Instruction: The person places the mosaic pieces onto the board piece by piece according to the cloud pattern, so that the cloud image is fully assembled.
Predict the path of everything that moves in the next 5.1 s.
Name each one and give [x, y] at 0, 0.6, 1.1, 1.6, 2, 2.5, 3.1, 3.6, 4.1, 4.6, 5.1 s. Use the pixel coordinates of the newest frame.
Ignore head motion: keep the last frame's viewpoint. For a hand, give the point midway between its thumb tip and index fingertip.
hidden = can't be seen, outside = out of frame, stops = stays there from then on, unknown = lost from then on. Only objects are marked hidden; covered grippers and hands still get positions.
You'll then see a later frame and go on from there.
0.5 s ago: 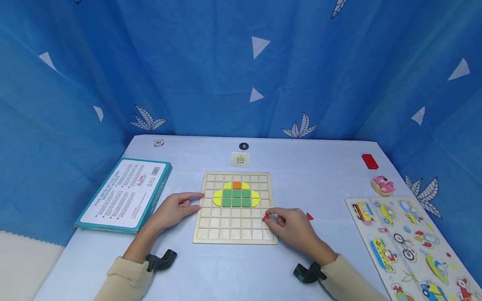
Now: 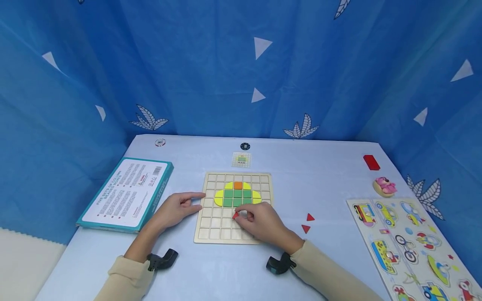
red triangle mosaic piece: [310, 217] [310, 217] [310, 217] [310, 217] [310, 217] [309, 218] [308, 217] [275, 213] [240, 209] [237, 213] [237, 213]
right hand: [234, 219] [225, 216] [233, 213] [292, 226] [313, 225] [310, 220] [308, 219] [274, 216] [236, 211] stops

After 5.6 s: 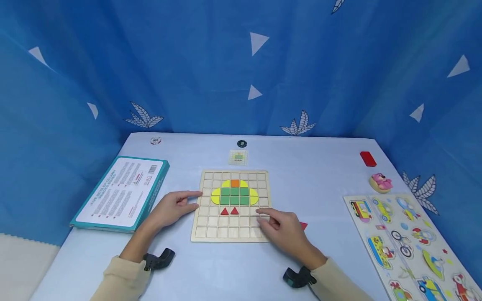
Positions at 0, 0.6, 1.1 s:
right hand: [257, 219] [307, 228] [302, 227]

